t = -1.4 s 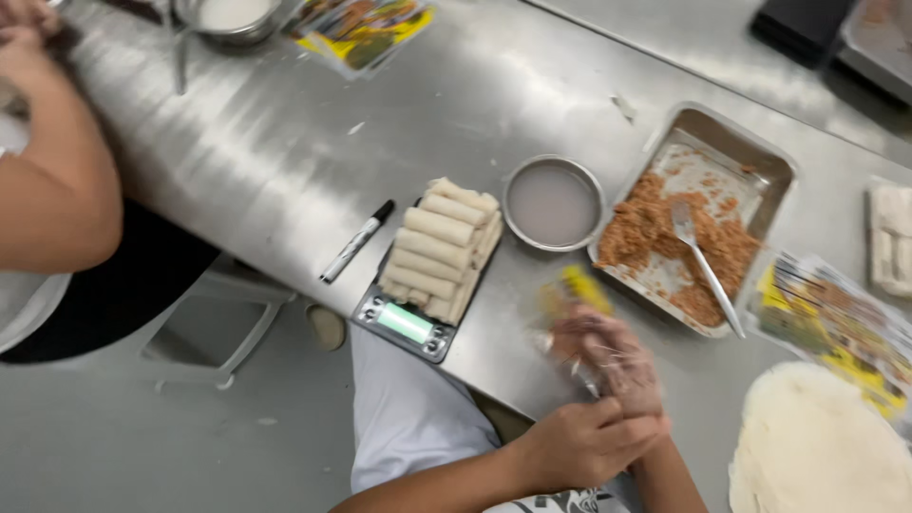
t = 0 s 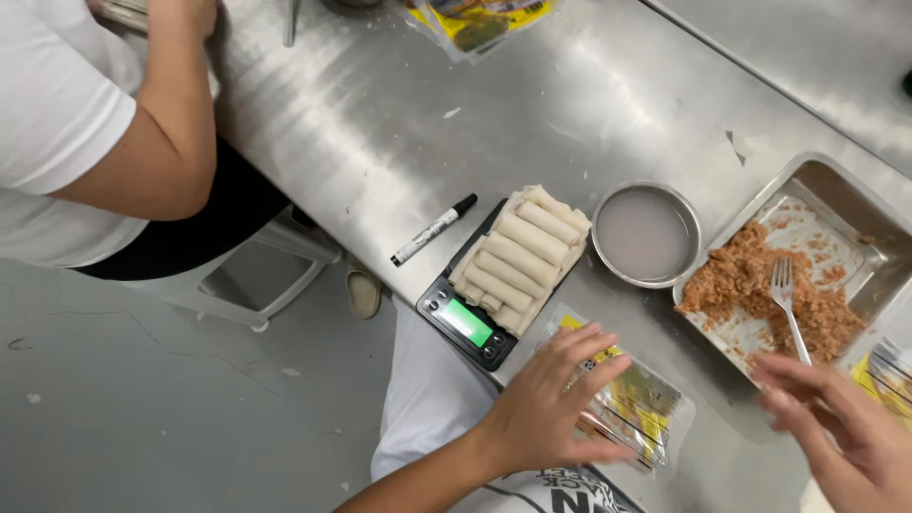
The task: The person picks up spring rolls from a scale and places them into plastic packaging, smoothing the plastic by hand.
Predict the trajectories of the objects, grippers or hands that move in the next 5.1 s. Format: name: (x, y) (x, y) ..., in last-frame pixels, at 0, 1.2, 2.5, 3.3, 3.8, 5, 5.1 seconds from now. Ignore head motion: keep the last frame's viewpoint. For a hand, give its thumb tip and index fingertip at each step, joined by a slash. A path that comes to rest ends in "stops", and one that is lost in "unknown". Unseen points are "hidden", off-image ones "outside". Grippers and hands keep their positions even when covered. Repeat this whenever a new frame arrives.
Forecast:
clear plastic pouch with yellow label: (620, 396) (514, 390) (514, 390) (514, 390) (514, 390) (646, 362) (657, 362)
bunch of four spring rolls: hidden (475, 332) (438, 330) (439, 334) (420, 337) (755, 454) (756, 454)
left hand: (631, 458)/(625, 364) (487, 331)/(512, 303) (456, 316)/(469, 300) (487, 350)/(480, 307) (456, 324)/(449, 294) (659, 423)/(649, 413) (663, 436)/(656, 409)
right hand: (769, 397)/(756, 359) (508, 365)/(514, 333) (513, 268)/(514, 234) (486, 362)/(483, 323) (494, 290)/(496, 272) (725, 494)/(777, 460) (716, 498)/(773, 458)

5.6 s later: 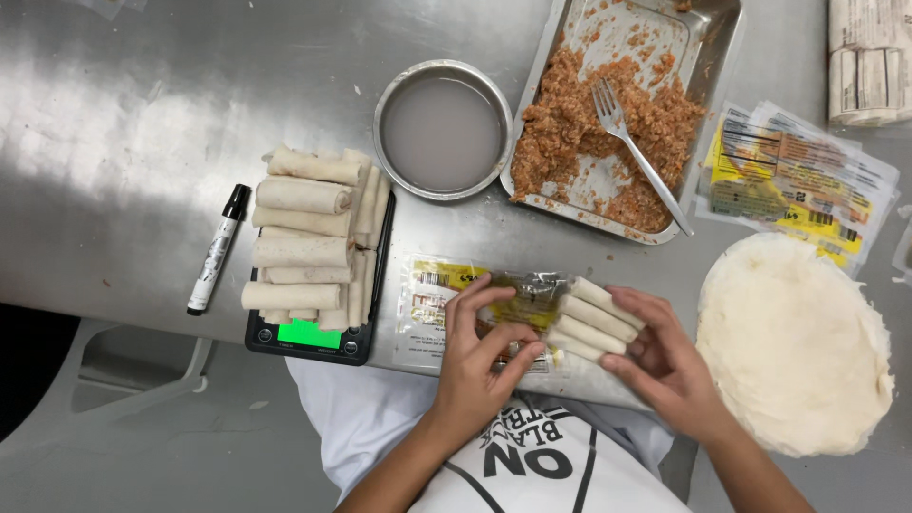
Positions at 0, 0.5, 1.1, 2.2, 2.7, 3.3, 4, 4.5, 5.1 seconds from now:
clear plastic pouch with yellow label: (477, 316) (485, 318) (449, 339) (460, 341) (469, 362) (469, 362) (469, 362) (469, 362) (489, 314)
bunch of four spring rolls: (594, 322) (536, 324) (468, 342) (450, 339) stops
pair of spring rolls: hidden hidden hidden hidden (218, 382) (254, 366) (336, 360) (599, 390) (523, 284)
left hand: (542, 347)/(531, 337) (493, 308)/(507, 271) (556, 342)/(559, 343) (491, 395)/(470, 325) (261, 372)/(243, 352) (306, 349)/(283, 315) (393, 355)/(369, 321) (549, 409)/(556, 381) (445, 288)/(437, 270)
right hand: (610, 362)/(612, 303) (565, 352)/(559, 296) (506, 368)/(490, 328) (613, 355)/(579, 324) (292, 289)/(265, 254) (295, 296)/(280, 297) (386, 401)/(369, 335) (621, 432)/(606, 384) (538, 326)/(539, 298)

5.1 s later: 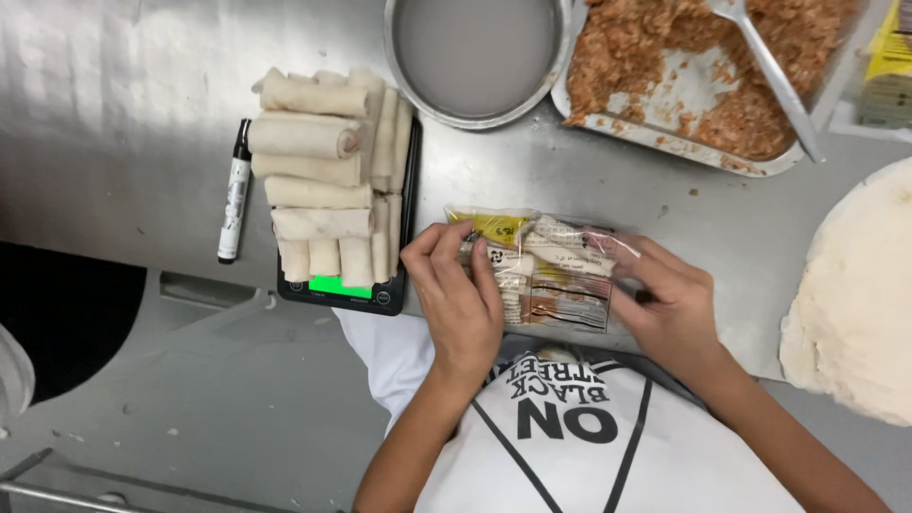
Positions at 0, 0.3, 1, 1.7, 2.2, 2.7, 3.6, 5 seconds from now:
clear plastic pouch with yellow label: (530, 274) (515, 280) (486, 280) (503, 277) (521, 276) (507, 311) stops
pair of spring rolls: (573, 247) (539, 269) (482, 241) (492, 244) stops
large bunch of spring rolls: hidden hidden hidden hidden hidden hidden (291, 316) (248, 333)
left hand: (479, 242)/(468, 221) (515, 251)/(519, 226) (600, 271)/(596, 265) (512, 298)/(440, 237) (537, 312)/(492, 255) (444, 298)/(459, 256) (246, 364)/(260, 293) (229, 332)/(222, 272)
right hand: (590, 282)/(594, 250) (567, 287)/(557, 270) (602, 298)/(621, 198) (544, 328)/(566, 214) (559, 302)/(577, 214) (709, 222)/(703, 159) (338, 325)/(306, 295) (281, 200)/(220, 190)

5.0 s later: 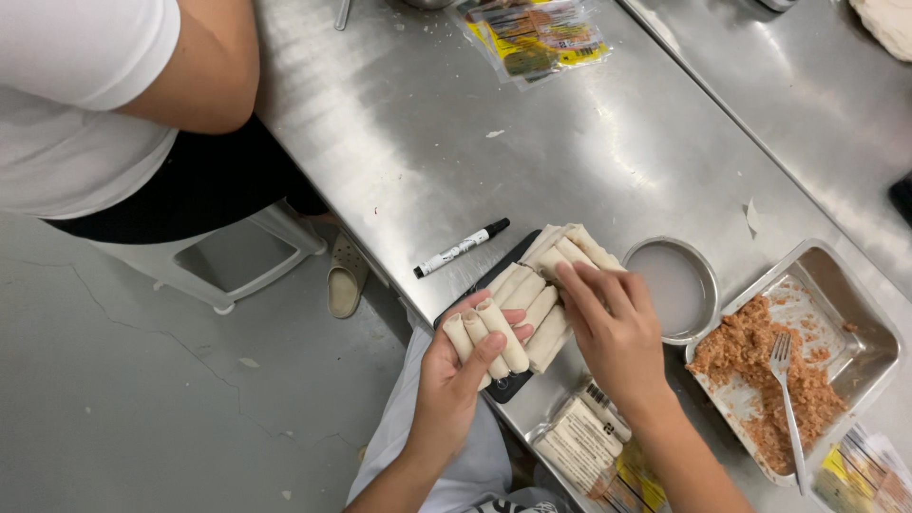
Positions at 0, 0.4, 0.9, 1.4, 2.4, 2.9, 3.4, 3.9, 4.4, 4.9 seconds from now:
large bunch of spring rolls: (484, 342) (508, 348) (476, 346) (484, 347) (488, 374) (502, 372) (523, 372) (536, 401) (595, 446) (639, 475)
left hand: (498, 334)/(491, 295) (518, 345)/(510, 315) (498, 338)/(481, 298) (520, 356)/(495, 310) (514, 363)/(499, 323) (529, 368)/(515, 321) (545, 378)/(531, 330) (559, 390)/(545, 342) (626, 445)/(617, 402) (646, 457)/(622, 399)
right hand: (563, 290)/(561, 264) (535, 356)/(549, 322) (571, 279)/(589, 242) (586, 283)/(588, 266) (544, 360)/(548, 304) (553, 359)/(558, 322) (560, 377)/(560, 341) (528, 458)/(565, 359) (564, 505)/(628, 412) outside/(674, 446)

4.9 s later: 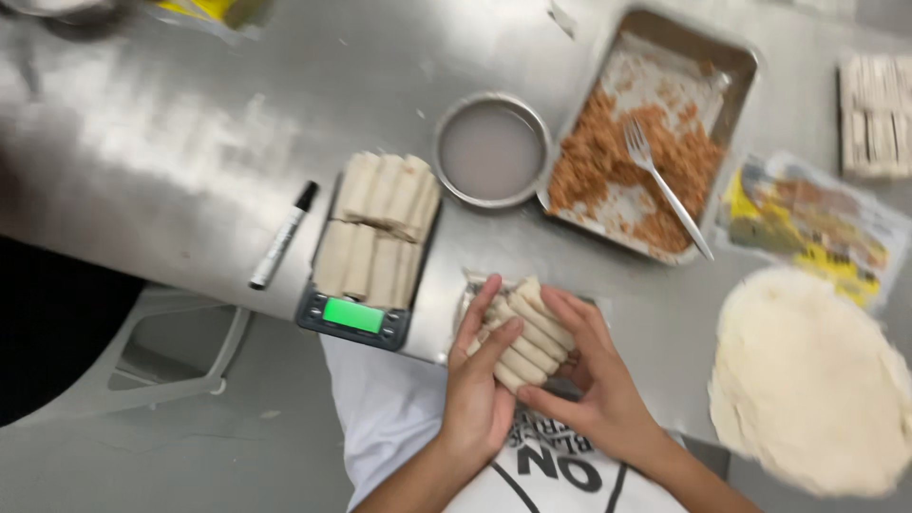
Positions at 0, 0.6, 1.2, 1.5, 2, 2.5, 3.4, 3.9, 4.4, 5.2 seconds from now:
clear plastic pouch with yellow label: (534, 328) (514, 331) (524, 332) (533, 331) (521, 337) (514, 329) (520, 325) (520, 325) (520, 325) (531, 331)
large bunch of spring rolls: (524, 339) (678, 349) (626, 364) (612, 378) (609, 356) (611, 352) (674, 372) (659, 364) (693, 367) (599, 369)
pair of spring rolls: hidden hidden hidden hidden hidden hidden (739, 361) (833, 349) stops
left hand: (518, 322)/(496, 277) (595, 345)/(606, 318) (607, 357)/(607, 359) (616, 350)/(602, 371) (543, 303)/(546, 288) (583, 330)/(581, 326) (708, 377)/(695, 346) (692, 362)/(685, 340) (694, 380)/(646, 284) (521, 311)/(543, 292)
right hand: (521, 390)/(540, 296) (656, 389)/(724, 326) (607, 407)/(645, 339) (603, 417)/(607, 353) (612, 393)/(608, 321) (616, 392)/(612, 321) (700, 395)/(725, 364) (799, 379)/(844, 360) (692, 412)/(703, 352) (607, 400)/(596, 341)

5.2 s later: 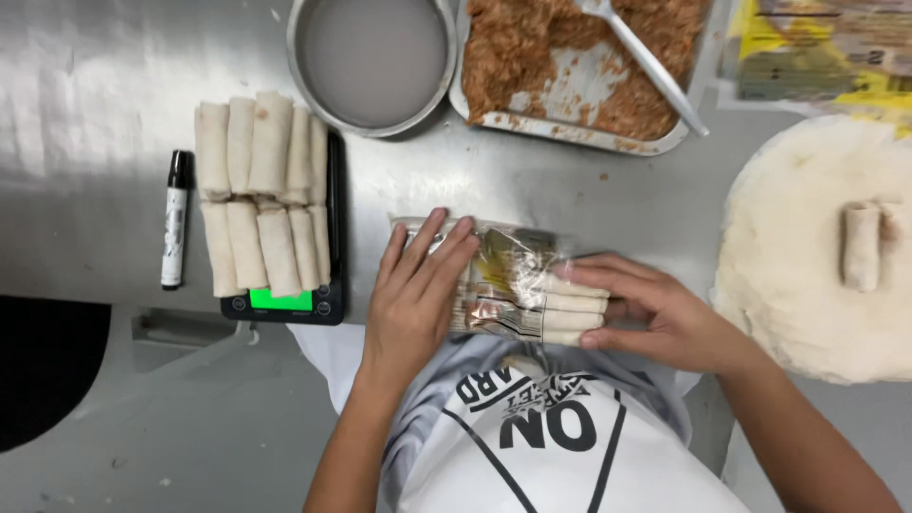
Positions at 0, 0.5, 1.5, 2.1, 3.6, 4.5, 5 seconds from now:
clear plastic pouch with yellow label: (482, 279) (475, 273) (480, 267) (477, 266) (557, 324) outside outside
large bunch of spring rolls: (570, 306) (515, 297) (518, 291) (518, 291) hidden hidden hidden
pair of spring rolls: (872, 245) (867, 237) (856, 223) (577, 248) hidden hidden hidden
left hand: (458, 265)/(482, 236) (426, 265)/(470, 229) (513, 274)/(490, 207) (512, 268)/(487, 205) (517, 342)/(485, 298) (522, 273)/(518, 247) (522, 260)/(523, 243)
right hand: (582, 341)/(563, 274) (549, 331)/(513, 265) (852, 244)/(902, 224) (584, 278)/(577, 254) (586, 414)/(590, 358) outside outside

